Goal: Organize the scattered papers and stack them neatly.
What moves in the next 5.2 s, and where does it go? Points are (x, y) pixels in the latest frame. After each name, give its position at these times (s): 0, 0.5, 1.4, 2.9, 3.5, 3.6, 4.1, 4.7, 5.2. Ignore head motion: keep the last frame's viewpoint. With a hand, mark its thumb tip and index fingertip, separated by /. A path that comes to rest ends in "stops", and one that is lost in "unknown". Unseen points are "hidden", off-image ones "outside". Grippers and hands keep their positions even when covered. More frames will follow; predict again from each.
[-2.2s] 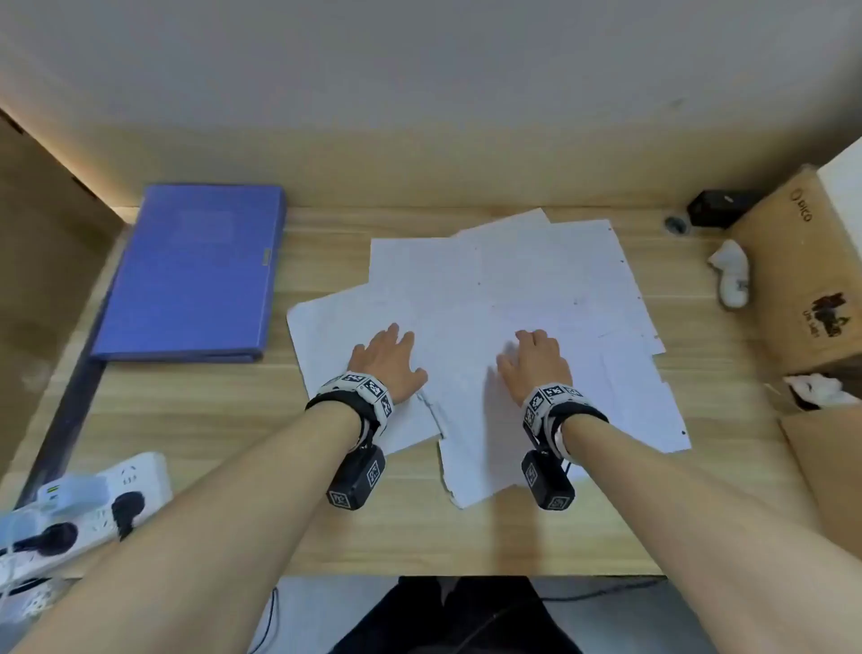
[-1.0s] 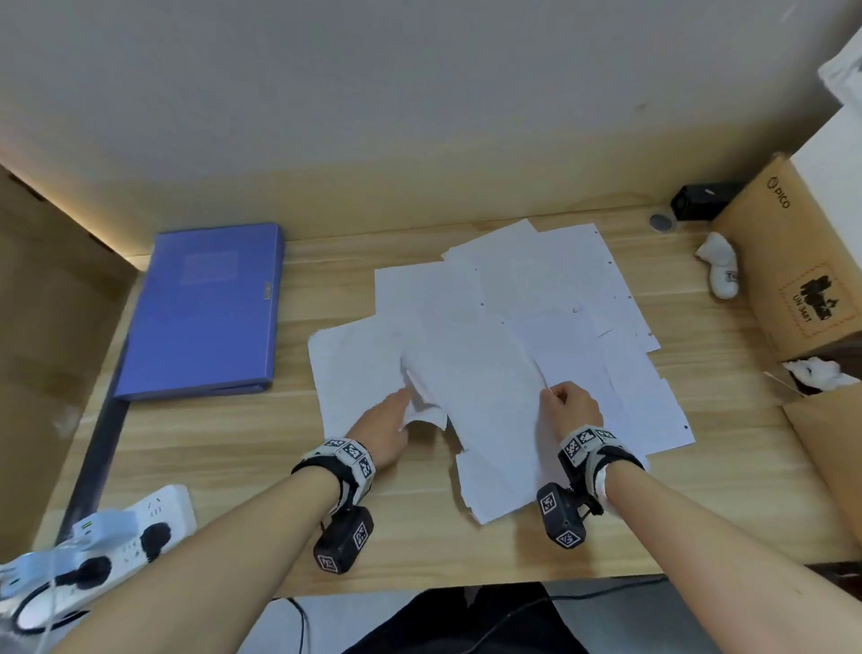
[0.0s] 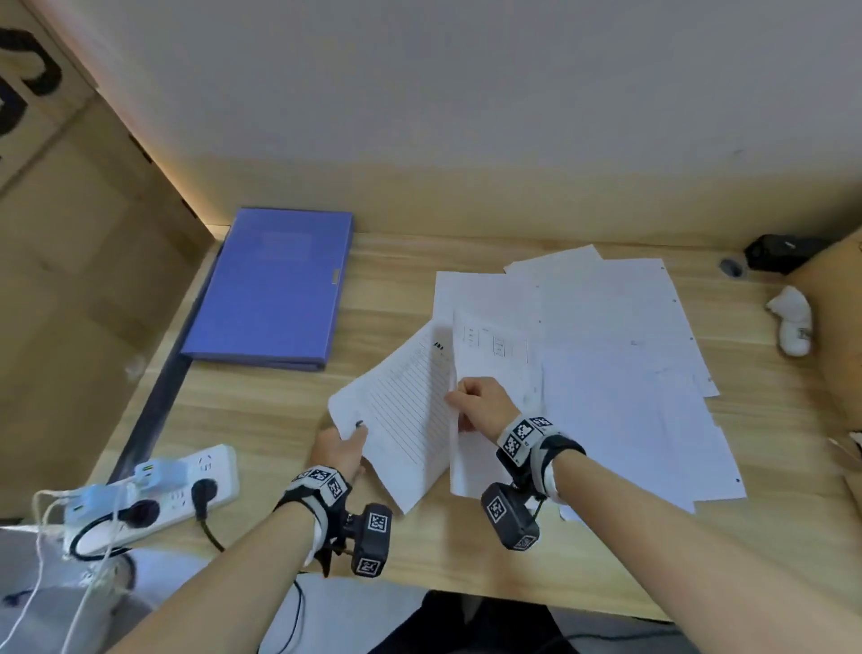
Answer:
white printed paper sheets: (485, 391) (464, 412) (511, 386) (574, 353) (593, 339) (584, 342) (518, 405) (488, 399) (474, 401)
left hand: (362, 428)/(367, 439) (336, 432)/(327, 423) (388, 398)/(370, 372) (534, 343)/(522, 332) (541, 297)/(543, 281) (514, 300)/(513, 286) (435, 410)/(429, 379) (412, 426)/(390, 390) (390, 420)/(381, 391)
right hand: (451, 400)/(469, 408) (460, 405)/(460, 413) (519, 402)/(523, 415) (642, 353)/(658, 351) (678, 352)/(694, 363) (672, 351)/(697, 363) (543, 411)/(556, 406) (514, 413)/(513, 406) (457, 404)/(463, 414)

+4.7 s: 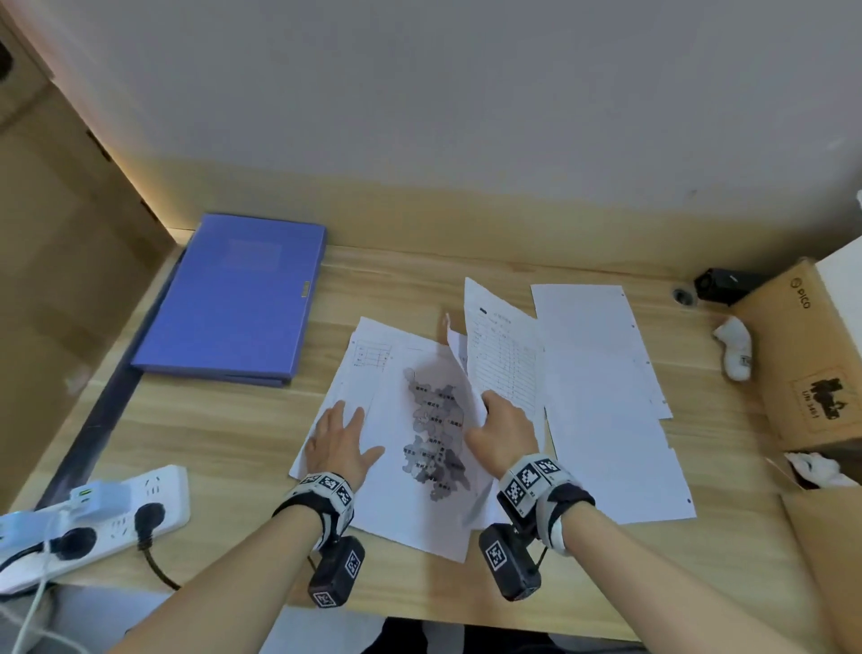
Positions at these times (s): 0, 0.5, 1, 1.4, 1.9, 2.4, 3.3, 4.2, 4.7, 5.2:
white printed paper sheets: (458, 418) (444, 419) (450, 419) (458, 426) (437, 438) (434, 434) (418, 426) (408, 406) (410, 406) (429, 404)
left hand: (380, 444)/(359, 406) (358, 438)/(349, 407) (408, 449)/(422, 418) (409, 449)/(421, 415) (397, 450)/(397, 402) (393, 453)/(373, 403) (368, 430)/(345, 439) (324, 397)/(311, 411) (340, 426)/(328, 397) (379, 455)/(365, 379)
right hand: (483, 433)/(483, 426) (427, 423)/(432, 432) (508, 423)/(534, 425) (551, 444)/(573, 453) (504, 452)/(522, 457) (488, 463)/(499, 451) (457, 445)/(468, 447) (464, 412)/(474, 425) (475, 411)/(484, 422) (495, 414)/(503, 426)

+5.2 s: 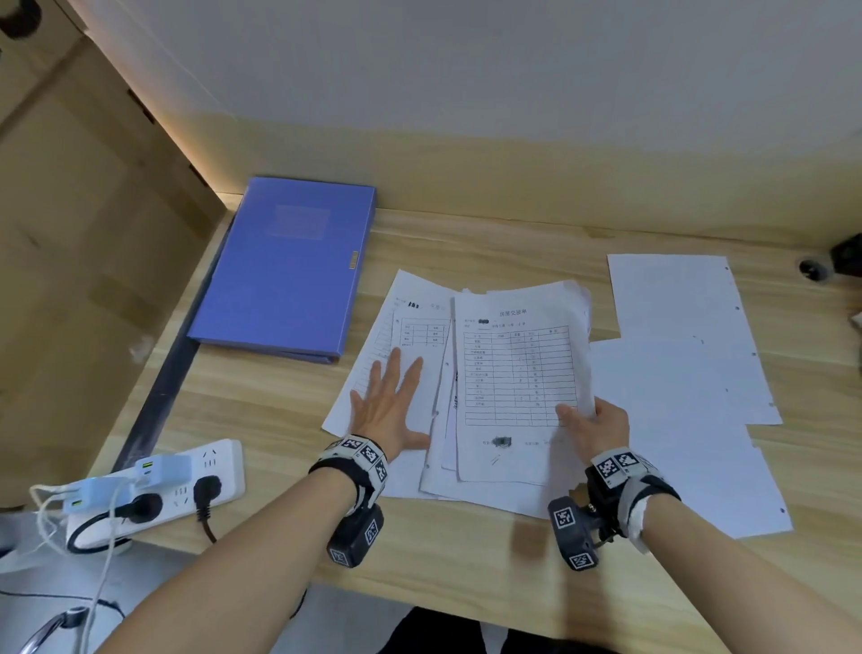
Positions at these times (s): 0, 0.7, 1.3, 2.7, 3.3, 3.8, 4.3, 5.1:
white printed paper sheets: (485, 391) (479, 384) (471, 379) (614, 389) (618, 345) (594, 361) (534, 380) (543, 368)
left hand: (430, 442)/(416, 360) (407, 410)/(392, 366) (417, 434)/(416, 392) (634, 383)/(626, 332) (749, 208)/(730, 207) (601, 398)/(615, 400) (550, 418)/(547, 398) (542, 414)/(536, 402)
right hand: (560, 406)/(569, 420) (533, 400)/(541, 402) (558, 392)/(565, 386) (752, 397)/(765, 404) (801, 393)/(811, 405) outside (635, 431)/(642, 417) (654, 383)/(693, 370)

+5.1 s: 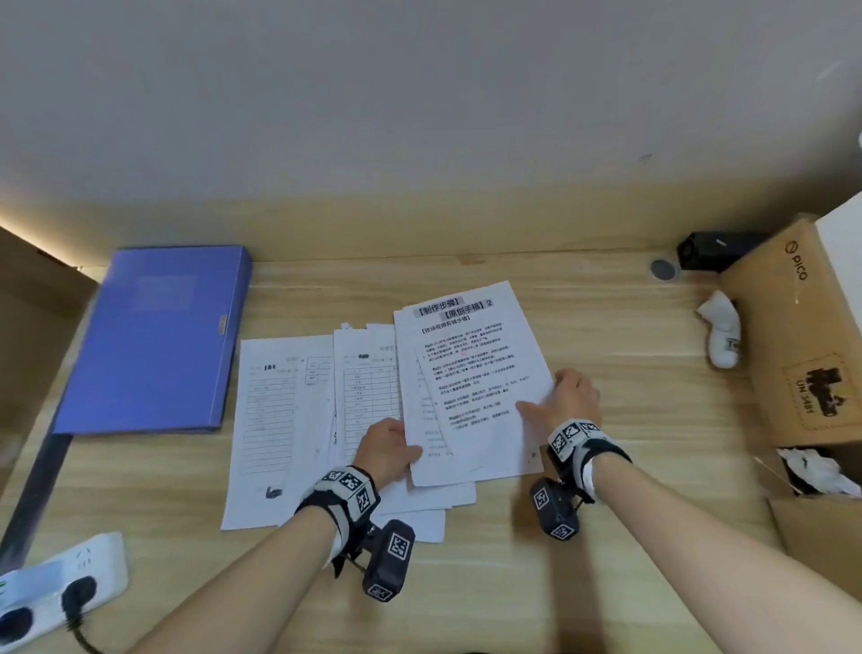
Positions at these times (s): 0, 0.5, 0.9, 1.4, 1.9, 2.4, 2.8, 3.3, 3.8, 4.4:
white printed paper sheets: (418, 405) (439, 381) (453, 391) (464, 414) (431, 435) (413, 443) (407, 437) (422, 404) (380, 424) (374, 424)
left hand: (416, 453)/(411, 440) (354, 374)/(372, 354) (382, 330)/(394, 335) (412, 360)/(424, 342) (400, 443)/(403, 426) (370, 455)/(375, 424) (341, 466)/(349, 426) (344, 493)/(348, 432) (324, 442)/(327, 419) (292, 434)/(282, 423)
right hand: (521, 403)/(558, 384) (593, 372)/(585, 368) (643, 349)/(638, 350) (578, 396)/(574, 396) (517, 420)/(535, 378) (526, 428)/(530, 428) (515, 427)/(517, 412) (524, 370)/(528, 355) (452, 423)/(452, 414) (443, 440)/(466, 404)

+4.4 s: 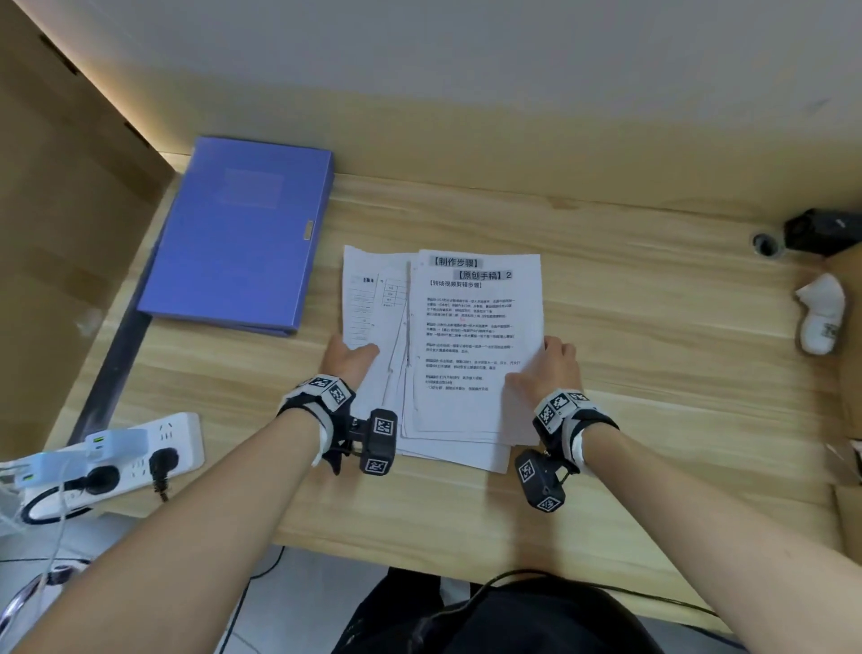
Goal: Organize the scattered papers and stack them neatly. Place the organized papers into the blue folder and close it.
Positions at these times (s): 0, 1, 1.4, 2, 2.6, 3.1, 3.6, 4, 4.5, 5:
white printed paper sheets: (451, 353) (524, 195) (494, 322) (470, 360) (482, 384) (532, 401) (546, 414) (555, 419) stops
left hand: (374, 349)/(360, 339) (459, 251)/(456, 224) (455, 321)/(453, 296) (430, 325)/(432, 291) (444, 384)/(438, 350) (485, 391)/(482, 373) (496, 403)/(491, 386) (464, 370)/(462, 350) (290, 253)/(297, 234) (183, 257)/(172, 237)
right hand: (517, 379)/(543, 349) (568, 248)/(584, 224) (529, 328)/(548, 293) (514, 347)/(540, 311) (507, 400)/(531, 355) (582, 395)/(589, 383) (610, 406)/(613, 386) (624, 367)/(644, 349) (444, 261)/(447, 246) (292, 297)/(304, 273)

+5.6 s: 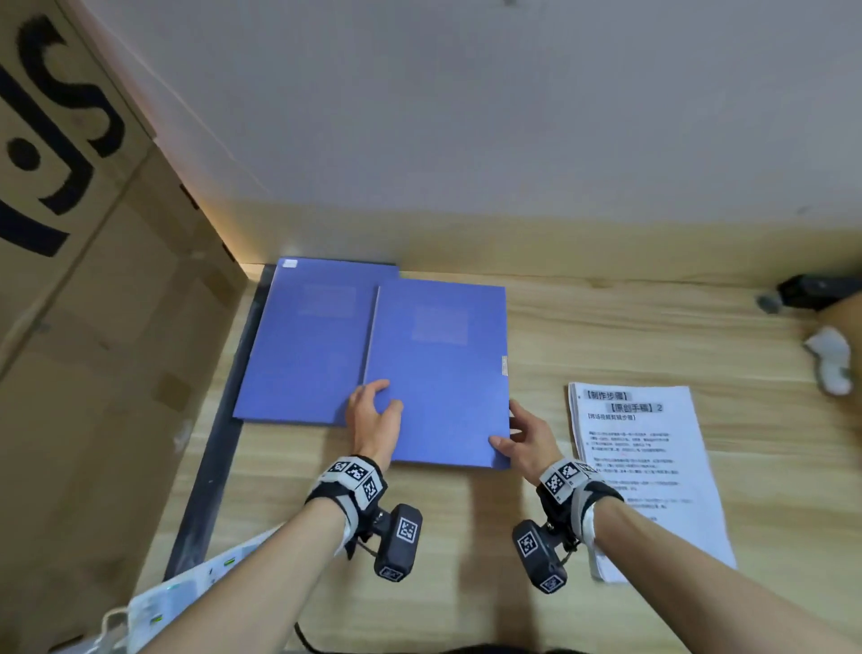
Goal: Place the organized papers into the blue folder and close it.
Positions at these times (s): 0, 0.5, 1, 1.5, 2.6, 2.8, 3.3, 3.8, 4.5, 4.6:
blue plastic folder: (436, 371) (490, 420) (495, 420) (500, 423) (517, 412) (520, 407) (491, 385) (460, 378) stops
left hand: (393, 404)/(388, 383) (455, 464)/(439, 436) (559, 464)/(512, 450) (569, 466)/(514, 458) (559, 427)/(576, 399) (539, 406)/(558, 378) (408, 383)/(406, 358) (398, 442)/(390, 436) (600, 477)/(609, 465) (607, 492)/(614, 472)
right hand: (492, 440)/(490, 395) (558, 494)/(546, 462) (623, 496)/(611, 482) (639, 494)/(621, 480) (573, 418)/(560, 418) (569, 409)/(562, 410) (560, 429)/(565, 384) (545, 436)/(544, 398) (690, 464)/(716, 444) (692, 474)/(717, 466)

